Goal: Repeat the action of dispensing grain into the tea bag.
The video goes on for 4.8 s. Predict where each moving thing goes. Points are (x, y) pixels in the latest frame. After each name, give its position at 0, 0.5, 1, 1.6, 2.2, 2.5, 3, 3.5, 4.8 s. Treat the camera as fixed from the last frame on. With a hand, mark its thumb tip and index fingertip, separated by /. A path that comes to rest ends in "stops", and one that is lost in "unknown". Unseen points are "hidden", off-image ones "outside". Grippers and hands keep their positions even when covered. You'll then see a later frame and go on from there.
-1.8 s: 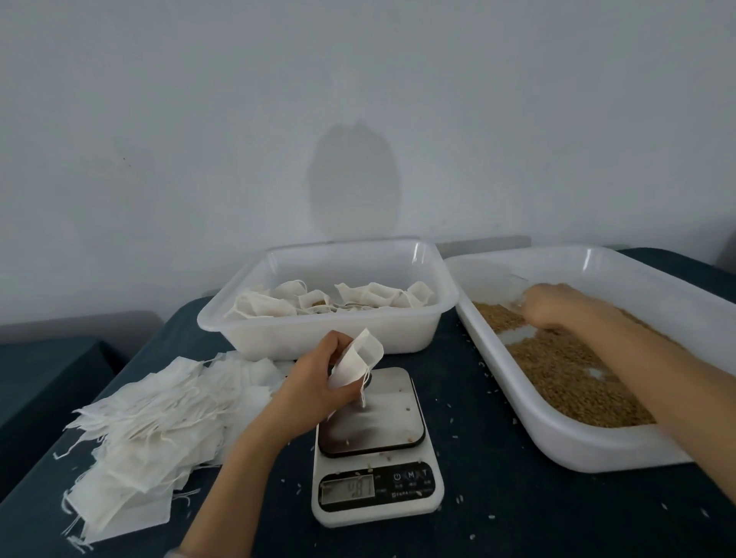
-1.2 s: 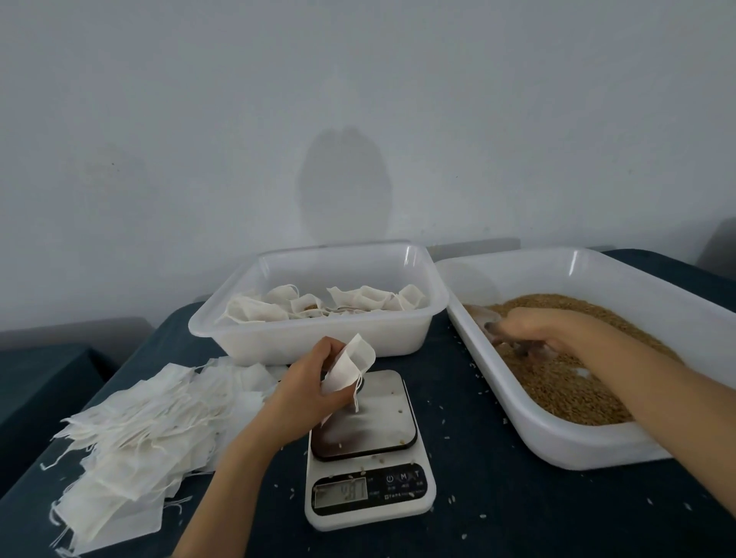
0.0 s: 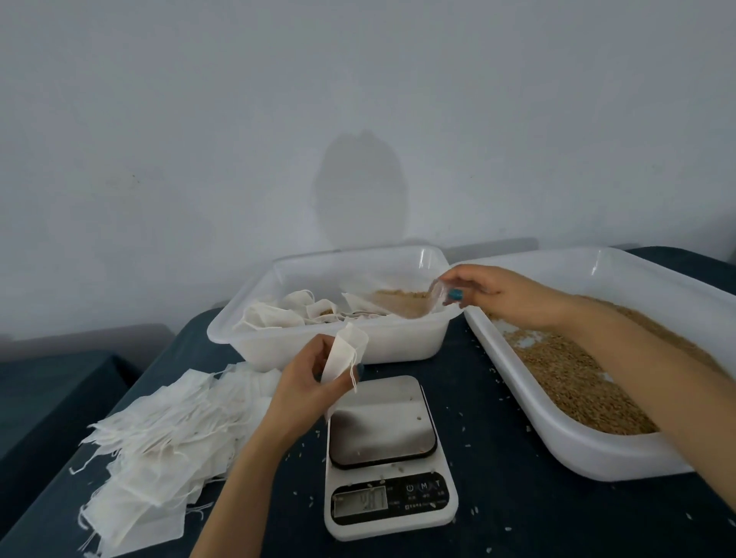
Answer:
clear plastic scoop: (412, 301) (405, 319) (402, 324) (397, 317) (401, 314) (411, 326) (439, 285) (536, 303) (540, 344)
white drawstring tea bag: (344, 356) (337, 356) (345, 370) (349, 374) (345, 375) (345, 373) (335, 371) (370, 392) (362, 399)
left hand: (357, 368)/(348, 347) (351, 368)/(338, 348) (371, 379)/(354, 356) (379, 382)/(362, 352) (375, 373)/(361, 351) (369, 368)/(364, 352) (332, 347)/(348, 355) (358, 367)/(366, 352) (307, 347)/(305, 351)
right hand: (453, 294)/(434, 287) (444, 294)/(423, 289) (431, 294)/(410, 288) (421, 281)/(399, 275) (432, 277)/(410, 267) (449, 306)/(431, 303) (474, 288)/(464, 283) (534, 303)/(544, 316) (408, 358)/(427, 374)

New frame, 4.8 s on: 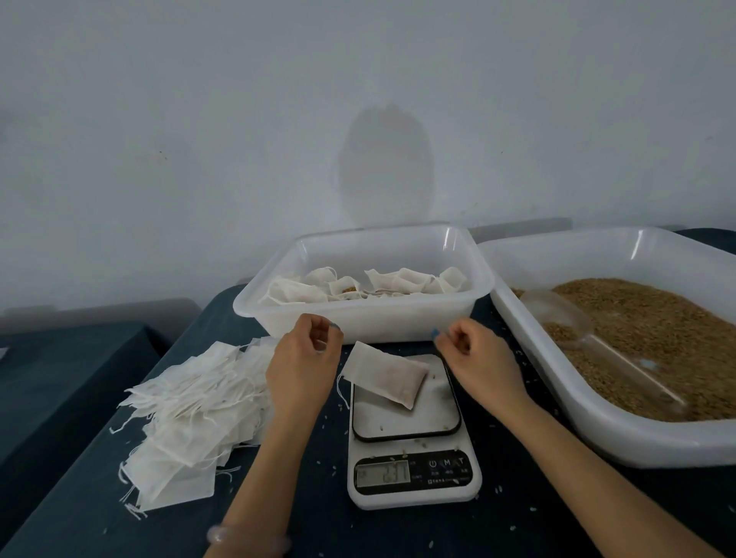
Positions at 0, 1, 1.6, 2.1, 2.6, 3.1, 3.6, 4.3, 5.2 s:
white drawstring tea bag: (385, 375) (389, 307) (354, 286) (327, 279) stops
white drawstring tea bag: hidden hidden hidden hidden hidden (223, 362) (234, 336) (403, 336) (385, 335)
left hand: (330, 323)/(329, 326) (365, 272)/(379, 272) (347, 278)/(343, 284) (272, 272)/(274, 281) (221, 365)/(203, 383) (204, 361)/(212, 369) (211, 324)/(213, 341) (399, 329)/(398, 321) (383, 325)/(370, 317)
right hand: (433, 336)/(452, 353) (448, 345)/(462, 366) (450, 350)/(463, 368) (448, 347)/(461, 368) (448, 349)/(460, 369) (448, 348)/(460, 369) (447, 348)/(459, 367) (421, 350)/(418, 345) (415, 361)/(426, 334)

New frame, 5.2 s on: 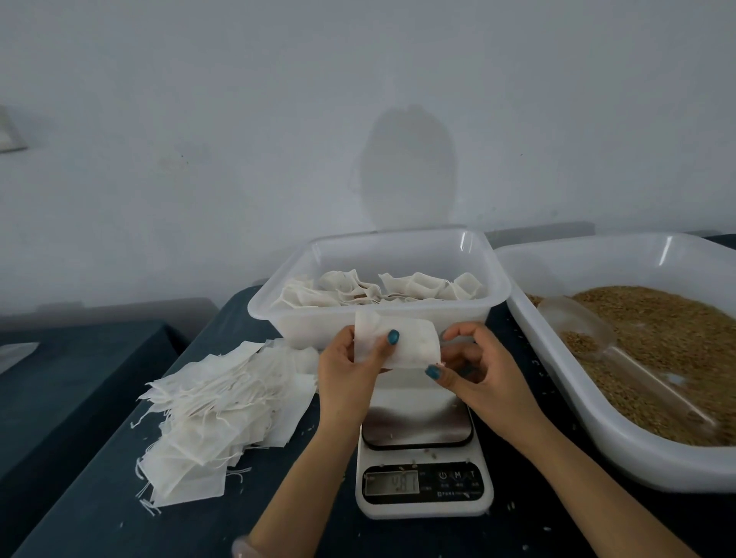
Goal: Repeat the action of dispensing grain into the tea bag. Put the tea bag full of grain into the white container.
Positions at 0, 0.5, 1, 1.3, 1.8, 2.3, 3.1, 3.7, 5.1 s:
clear plastic scoop: (592, 335) (592, 335) (592, 335) (592, 335) (592, 335) (592, 335) (592, 335) (592, 335) (629, 301)
white drawstring tea bag: (397, 342) (397, 338) (407, 346) (410, 351) (415, 356) (422, 371) (415, 371) (409, 359) (400, 352)
left hand: (394, 331)/(382, 322) (383, 329)/(387, 330) (397, 336)/(403, 343) (388, 331)/(397, 348) (387, 333)/(396, 357) (445, 375)/(433, 330) (436, 386)/(424, 358) (422, 376)/(410, 351) (414, 364)/(400, 344)
right hand: (426, 370)/(438, 342) (425, 376)/(441, 330) (434, 364)/(437, 335) (435, 366)/(448, 361) (436, 364)/(443, 362) (437, 375)/(435, 367) (436, 372)/(429, 365) (425, 373)/(432, 344) (647, 313)/(650, 293)

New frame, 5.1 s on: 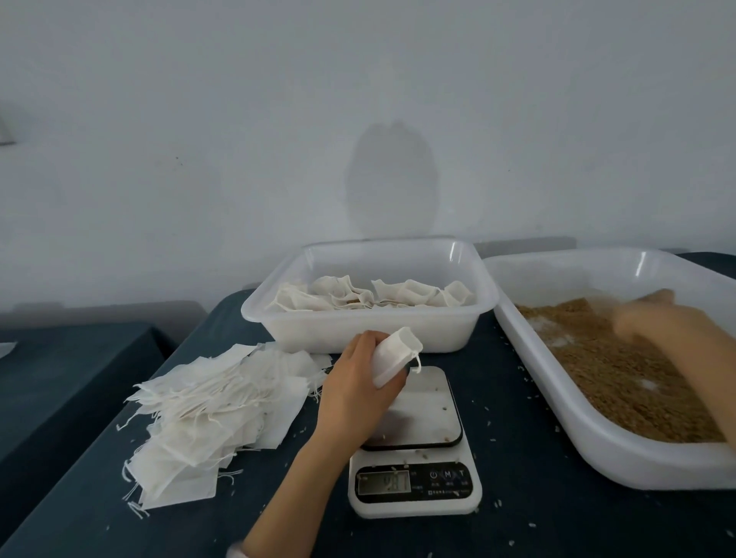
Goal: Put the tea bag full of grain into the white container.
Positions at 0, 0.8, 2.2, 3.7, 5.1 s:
clear plastic scoop: (607, 311) (564, 316) (476, 319) (426, 290) (570, 350)
white drawstring tea bag: (393, 356) (396, 355) (388, 353) (390, 352) (388, 390)
left hand: (407, 368)/(394, 347) (408, 369)/(395, 346) (400, 366)/(384, 343) (409, 359)/(396, 343) (328, 330)/(328, 321)
right hand: (623, 323)/(626, 304) (559, 327)/(580, 336) (503, 317)/(477, 292) (453, 275)/(431, 260) (516, 303)/(528, 309)

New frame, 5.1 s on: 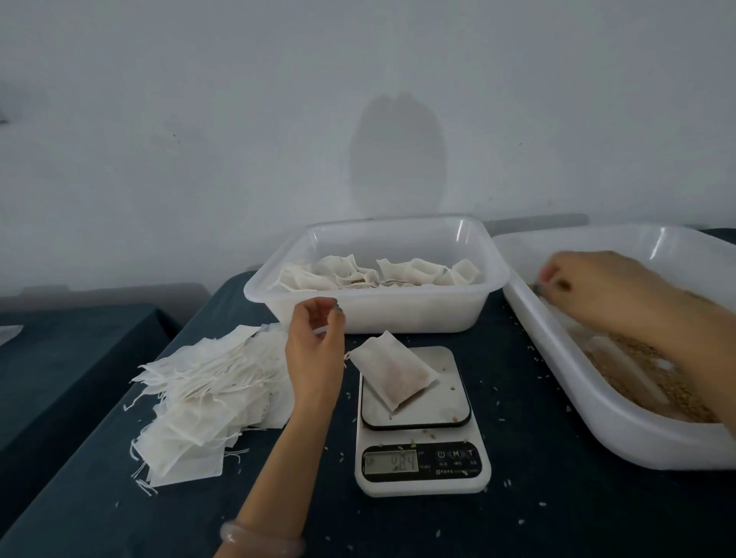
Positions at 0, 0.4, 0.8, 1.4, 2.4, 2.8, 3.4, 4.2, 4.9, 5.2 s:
white drawstring tea bag: (393, 370) (393, 370) (393, 370) (413, 350) (369, 279) stops
white drawstring tea bag: hidden hidden hidden hidden hidden hidden (254, 317) (411, 320) (404, 327) (408, 333)
left hand: (333, 310)/(333, 301) (330, 316)/(328, 306) (356, 329)/(342, 349) (396, 325)/(402, 316) (353, 266)/(356, 267) (239, 321)/(213, 325) (237, 318)/(232, 346) (406, 317)/(399, 310) (403, 322)/(391, 310) (407, 319)/(398, 322)
right hand: (529, 281)/(541, 287) (451, 330)/(459, 353) (469, 338)/(482, 364) (468, 338)/(479, 365) (451, 344)/(461, 367) (456, 342)/(464, 365) (459, 341)/(466, 364) (443, 338)/(439, 342) (433, 347)/(450, 318) (437, 345)/(451, 330)

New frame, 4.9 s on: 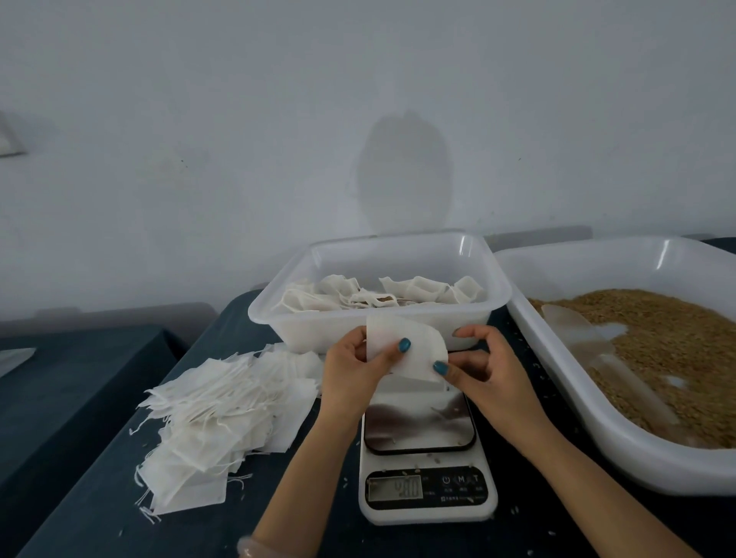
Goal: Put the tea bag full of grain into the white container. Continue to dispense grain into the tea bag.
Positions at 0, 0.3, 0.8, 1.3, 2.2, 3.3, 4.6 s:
clear plastic scoop: (588, 344) (588, 344) (588, 344) (588, 344) (588, 344) (588, 344) outside
white drawstring tea bag: (406, 347) (410, 354) (410, 350) (418, 347) (422, 371) (410, 359) (395, 356)
left hand: (405, 342)/(393, 330) (409, 339)/(400, 342) (396, 329)/(387, 347) (397, 325)/(387, 324) (448, 394)/(434, 350) (431, 372)/(418, 353) (415, 366)/(399, 355)
right hand: (435, 368)/(453, 337) (439, 366)/(454, 349) (425, 375)/(430, 354) (446, 361)/(454, 365) (439, 372)/(438, 372) (440, 358)/(438, 337) outside

